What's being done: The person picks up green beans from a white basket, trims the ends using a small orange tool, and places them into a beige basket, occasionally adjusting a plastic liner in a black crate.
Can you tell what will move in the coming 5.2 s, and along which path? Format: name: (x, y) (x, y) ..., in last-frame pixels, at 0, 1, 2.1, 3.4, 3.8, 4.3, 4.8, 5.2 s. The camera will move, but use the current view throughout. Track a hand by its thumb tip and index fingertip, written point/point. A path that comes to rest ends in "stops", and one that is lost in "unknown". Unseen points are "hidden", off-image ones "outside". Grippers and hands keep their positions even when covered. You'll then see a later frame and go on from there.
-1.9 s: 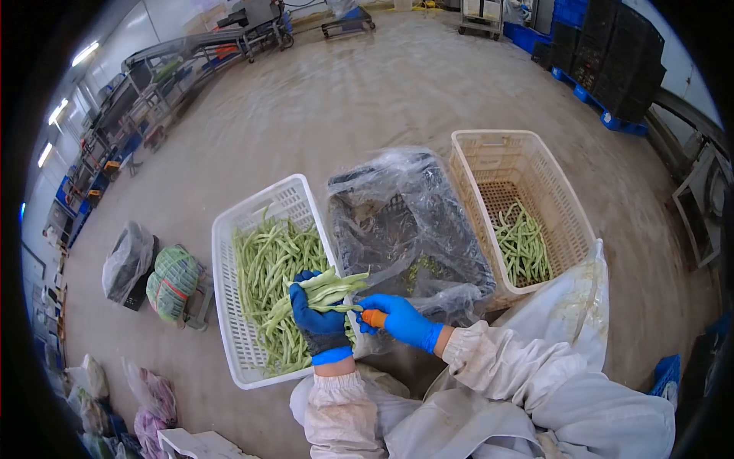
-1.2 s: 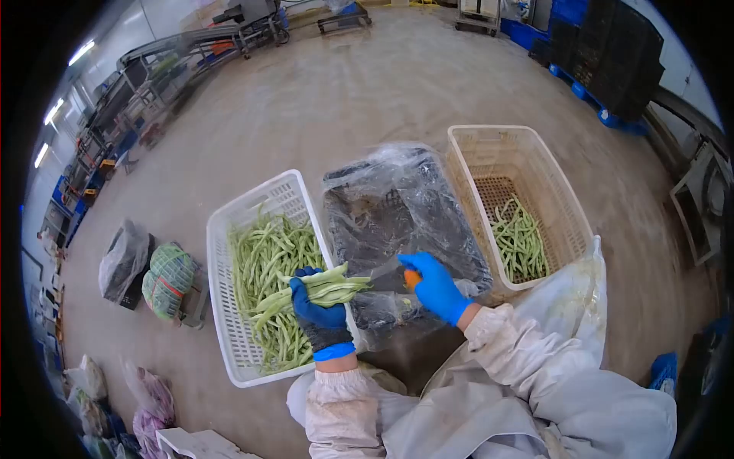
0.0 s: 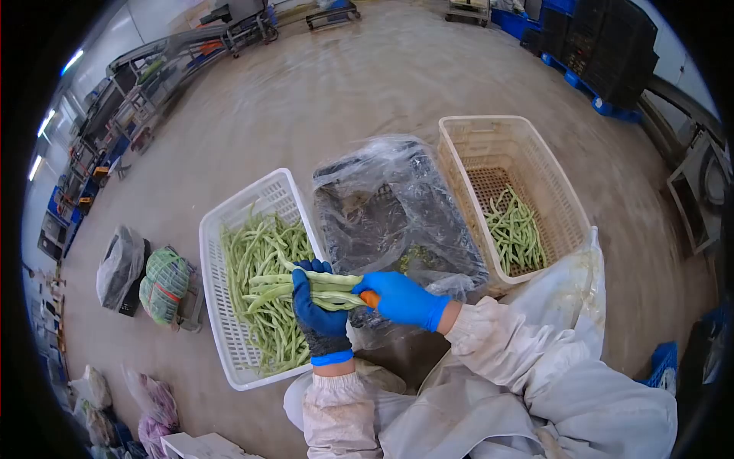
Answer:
small orange cutting tool: (369, 298) (368, 289) (379, 278) (415, 252) hidden hidden hidden (410, 227)
thick bunch of green beans: (310, 288) (310, 288) (304, 287) (295, 296) (296, 278) (295, 291) (296, 280) (299, 298)
left hand: (296, 275)/(303, 265) (282, 283)/(291, 271) (273, 280)/(281, 272) (265, 290)/(264, 269) (272, 274)/(276, 256) (271, 285)/(273, 269) (274, 277)/(282, 262) (276, 289)/(281, 271)
right hand: (363, 296)/(355, 290) (366, 290)/(361, 282) (378, 267)/(370, 250) (419, 251)/(416, 250) (409, 279)/(408, 276) (416, 284)/(417, 283) (415, 278)/(414, 277) (402, 233)/(390, 236)

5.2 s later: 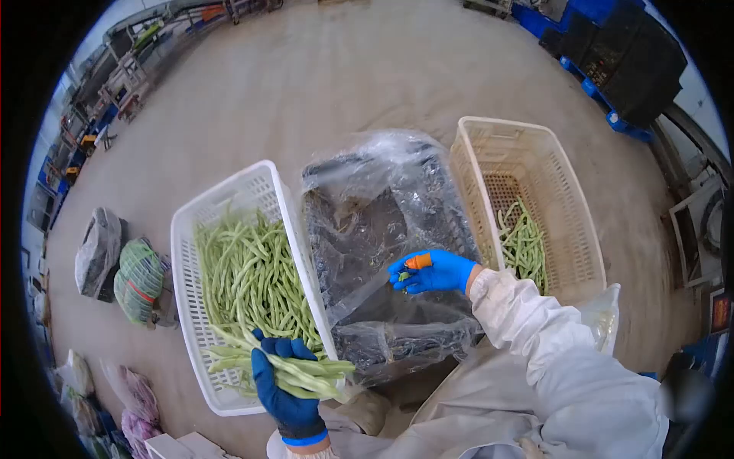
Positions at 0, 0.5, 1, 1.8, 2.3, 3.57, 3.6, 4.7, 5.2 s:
small orange cutting tool: (419, 262) (458, 306) (519, 290) (501, 337) (506, 320) (472, 332) (470, 333) (474, 324) (515, 232)
thick bunch of green beans: (284, 367) (338, 359) (486, 267) (478, 268) (535, 237) hidden hidden hidden hidden
left hand: (255, 355)/(260, 331) (290, 343)/(299, 328) (459, 237)/(475, 223) (500, 262)/(470, 242) (537, 228)/(525, 211) (473, 337)/(471, 326) (471, 336)/(469, 326) (447, 290)/(447, 272) (508, 215)/(488, 193)
right hand: (409, 269)/(393, 269) (452, 309)/(435, 299) (513, 290)/(502, 279) (503, 331)/(500, 325) (504, 316)/(495, 316) (470, 330)/(466, 323) (470, 332)/(467, 326) (476, 320)/(472, 297) (513, 232)/(508, 233)

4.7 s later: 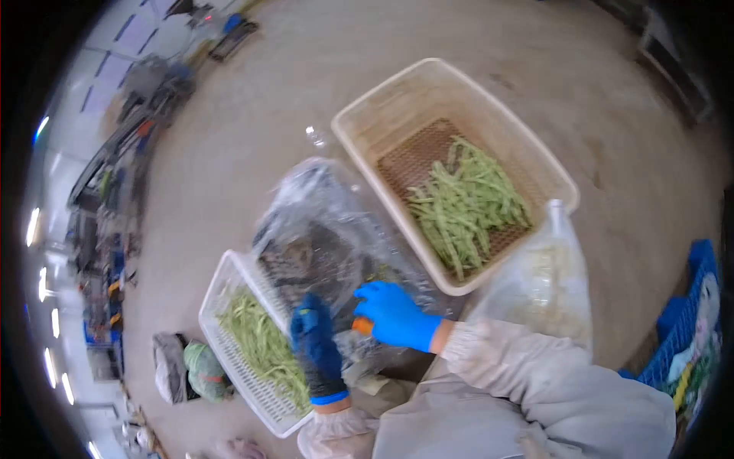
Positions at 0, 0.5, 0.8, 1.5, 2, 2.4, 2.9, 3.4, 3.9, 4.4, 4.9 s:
small orange cutting tool: (362, 326) (429, 193) (420, 204) (386, 245) (338, 319) (389, 303) (361, 321) (362, 326) (354, 322) (329, 339) (289, 359)
single green bean: hidden hidden hidden (366, 277) (322, 318) (326, 259) hidden hidden hidden hidden hidden
small bunch of green beans: hidden hidden hidden hidden hidden hidden hidden hidden (279, 381) (234, 392) (250, 402)
left hand: (309, 315)/(310, 298) (319, 235)/(309, 220) (300, 310)/(300, 305) (338, 237)/(338, 221) (319, 326)/(318, 316) (261, 255)/(256, 230) (248, 397)/(245, 390) (287, 352)/(266, 367) (288, 389)/(285, 383) (243, 398)/(245, 383) (266, 426)/(268, 387)
right hand: (363, 322)/(351, 305) (424, 196)/(423, 198) (431, 245)/(434, 245) (373, 245)/(364, 250) (338, 317)/(329, 310) (384, 301)/(377, 298) (360, 320)/(344, 309) (358, 324)/(349, 318) (350, 320)/(342, 316) (321, 337)/(310, 327) (279, 362)/(267, 350)

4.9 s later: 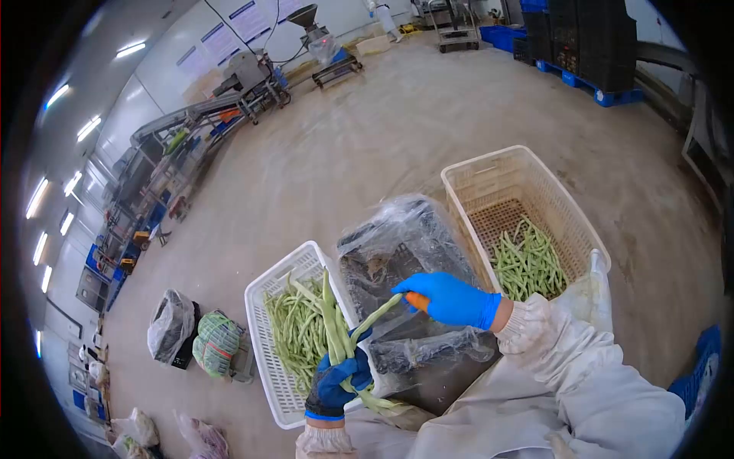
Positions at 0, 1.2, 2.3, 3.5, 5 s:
small orange cutting tool: (416, 301) (455, 274) (437, 304) (452, 251) (442, 357)
small bunch of green beans: (343, 342) (404, 346) (413, 350) (410, 360) (371, 364)
left hand: (354, 366)/(364, 335) (420, 363)/(415, 349) (420, 379)/(417, 364) (415, 389)/(408, 369) (370, 354)/(362, 341)
right hand: (408, 300)/(396, 291) (446, 276)/(440, 267) (435, 304)/(419, 299) (440, 265)/(431, 260) (438, 356)/(427, 353)

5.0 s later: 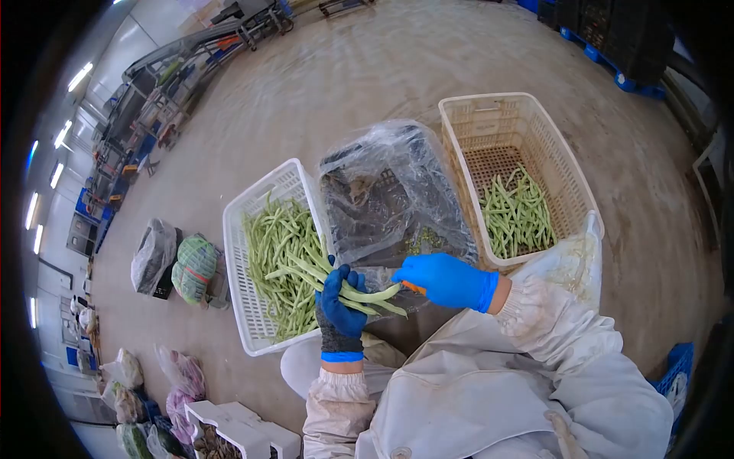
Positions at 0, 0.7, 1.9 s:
small orange cutting tool: (413, 287) (407, 291) (388, 283)
small bunch of green beans: (336, 287) (324, 282) (331, 272)
left hand: (335, 275)/(330, 260) (301, 270)/(299, 256) (313, 263)/(307, 246)
right hand: (408, 286)/(397, 280) (400, 288)/(391, 277) (386, 279)/(379, 272)

